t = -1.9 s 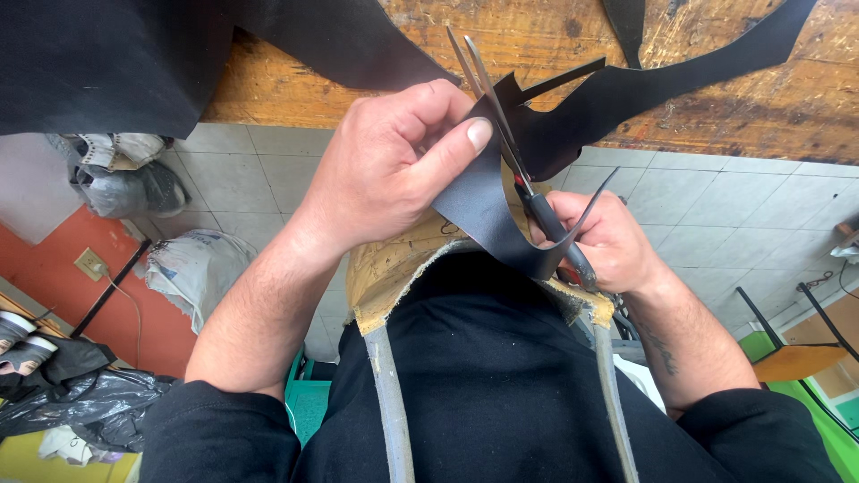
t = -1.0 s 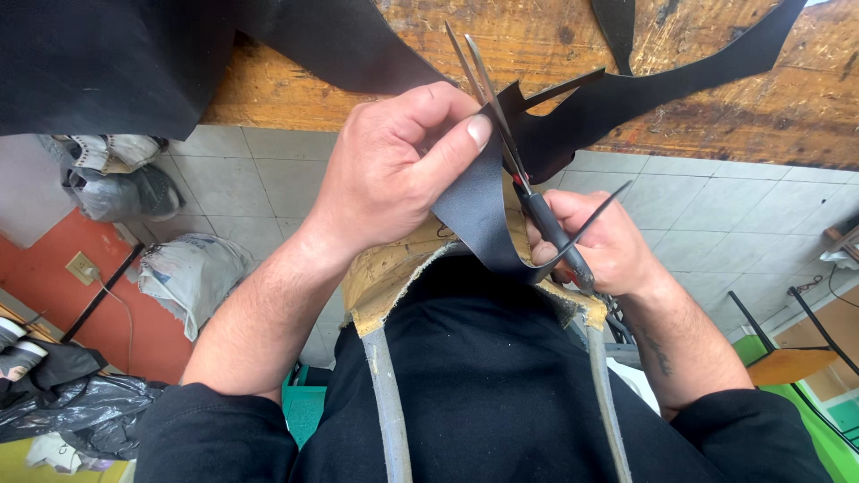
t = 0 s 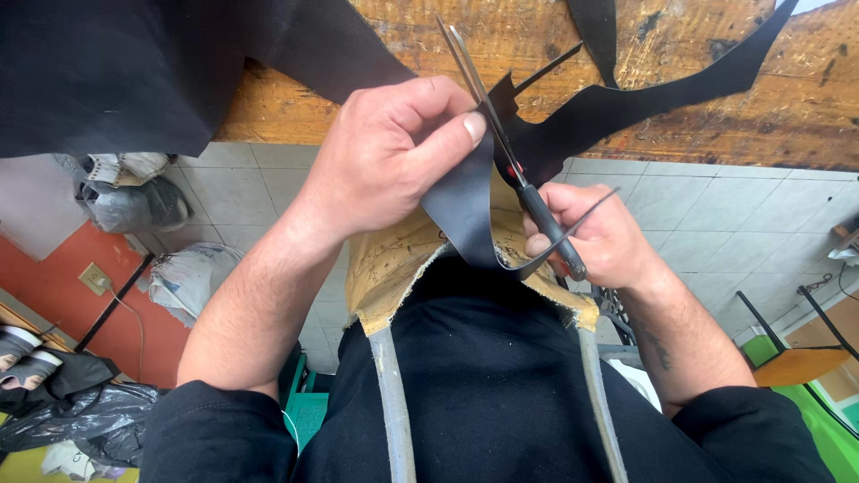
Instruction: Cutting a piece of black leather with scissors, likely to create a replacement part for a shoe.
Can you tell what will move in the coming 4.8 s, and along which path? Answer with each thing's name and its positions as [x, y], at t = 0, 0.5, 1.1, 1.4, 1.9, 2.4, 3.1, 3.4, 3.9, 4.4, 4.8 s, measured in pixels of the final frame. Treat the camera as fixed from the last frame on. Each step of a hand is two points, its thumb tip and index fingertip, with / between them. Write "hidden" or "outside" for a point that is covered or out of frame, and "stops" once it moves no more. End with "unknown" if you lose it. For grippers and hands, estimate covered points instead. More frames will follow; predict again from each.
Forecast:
red and black handled scissors: [513, 165] [534, 117] outside outside stops
new bow-shaped black leather piece: [467, 215] [458, 203] [170, 356] [368, 325] [497, 256] [467, 201] [507, 212] [631, 177] [802, 98] [810, 71] [837, 68]
left hand: [476, 118]/[463, 150] [383, 95]/[374, 99] [184, 354]/[215, 289] [465, 370]/[510, 330] [322, 242]/[339, 211] [280, 131]/[300, 90] [398, 116]/[408, 92] [540, 134]/[550, 125] [814, 74]/[802, 41] [773, 41]/[778, 21] [790, 39]/[787, 50]
right hand: [519, 243]/[539, 237] [573, 218]/[561, 230] [636, 107]/[678, 105] [418, 401]/[456, 259] [675, 290]/[609, 284] [611, 287]/[606, 250] [619, 272]/[609, 247] [782, 185]/[742, 185] [856, 96]/[827, 72] outside/[823, 78] outside/[831, 103]

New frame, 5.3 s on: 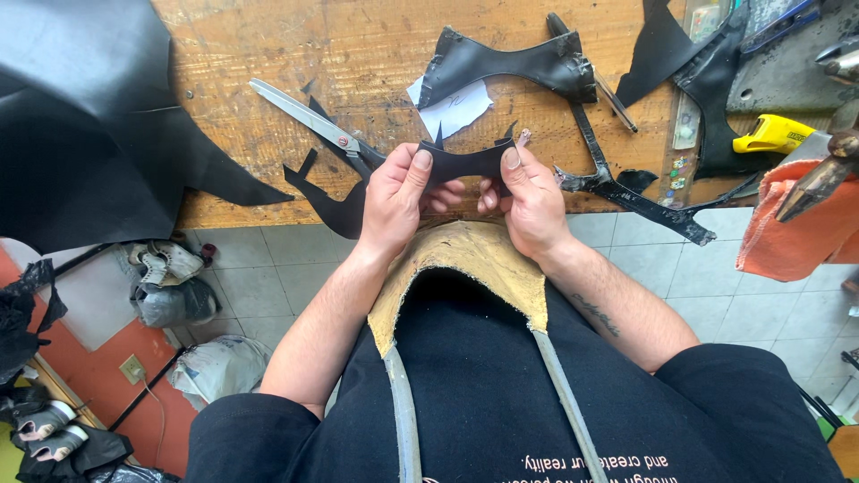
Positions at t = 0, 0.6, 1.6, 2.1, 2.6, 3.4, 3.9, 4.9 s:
new bow-shaped black leather piece: [466, 162] [473, 159] [506, 72] [523, 71] [513, 78] [499, 139] [495, 151] [485, 158]
worn bow-shaped shoe heel piece: [507, 63] [507, 63] [510, 58] [528, 56] [515, 76] hidden hidden [483, 156]
left hand: [423, 153]/[442, 159] [427, 151]/[415, 143] [454, 52]/[433, 57] [494, 86]/[498, 48] [511, 96]/[505, 71] [480, 123]/[491, 121] [455, 145]/[446, 113] [414, 149]/[421, 138]
right hand: [508, 150]/[484, 164] [518, 161]/[528, 152] [554, 72]/[584, 86] [550, 68]/[582, 81] [511, 90]/[529, 75] [520, 145]/[507, 118] [526, 154]/[536, 117] [549, 118]/[557, 107]

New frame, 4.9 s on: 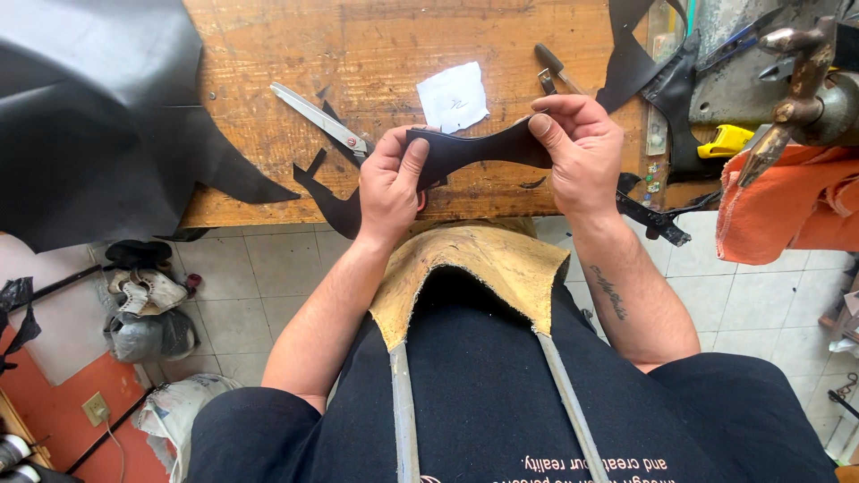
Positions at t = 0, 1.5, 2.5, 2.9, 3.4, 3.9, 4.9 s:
red and black handled scissors: [356, 144] [356, 144] [366, 139] [421, 58] [289, 62] stops
new bow-shaped black leather piece: [481, 149] [516, 79] [244, 261] [201, 220] [186, 220] [225, 247] [325, 191]
long jagged black leather offcut: [338, 211] [338, 211] [338, 211] [338, 211] [338, 211] [347, 216] [358, 174]
worn bow-shaped shoe heel piece: [481, 137] [517, 79] [301, 134] stops
left hand: [417, 139]/[423, 132] [500, 93]/[506, 50] [238, 271]/[250, 289] [201, 240]/[219, 253] [182, 240]/[195, 242] [227, 260]/[229, 239] [318, 216]/[324, 213]
right hand: [537, 113]/[543, 104] [538, 64]/[541, 57] [364, 155]/[364, 139] [403, 64]/[418, 58] [262, 98]/[277, 57] [363, 226]/[369, 213] [562, 80]/[569, 85]

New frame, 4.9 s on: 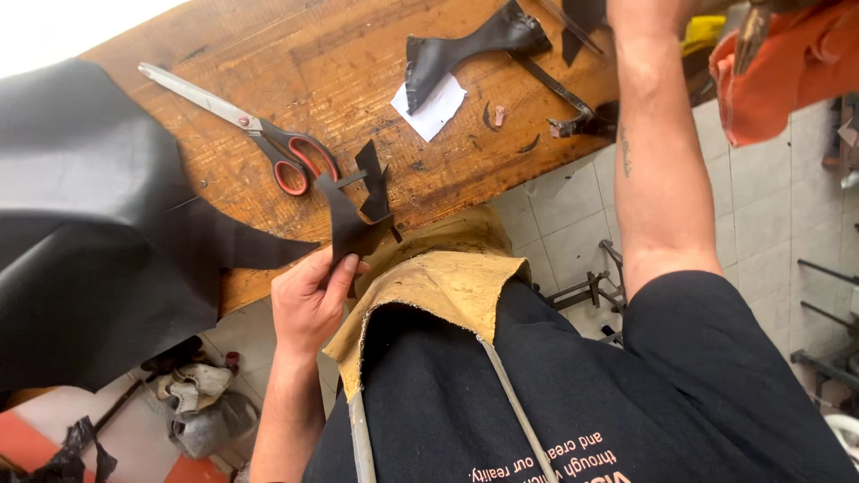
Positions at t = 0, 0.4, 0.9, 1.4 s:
new bow-shaped black leather piece: [349, 231] [321, 222] [385, 270] [548, 303]
long jagged black leather offcut: [374, 204] [356, 231] [382, 251] [583, 292]
angular black leather scrap with hole: [581, 27] [548, 41] [414, 296] [589, 323]
left hand: [351, 257]/[356, 252] [329, 251]/[330, 230] [374, 280]/[390, 269] [552, 315]/[550, 303]
right hand: [532, 42]/[538, 44] [491, 128]/[495, 134] [420, 247]/[432, 262] [615, 321]/[613, 308]

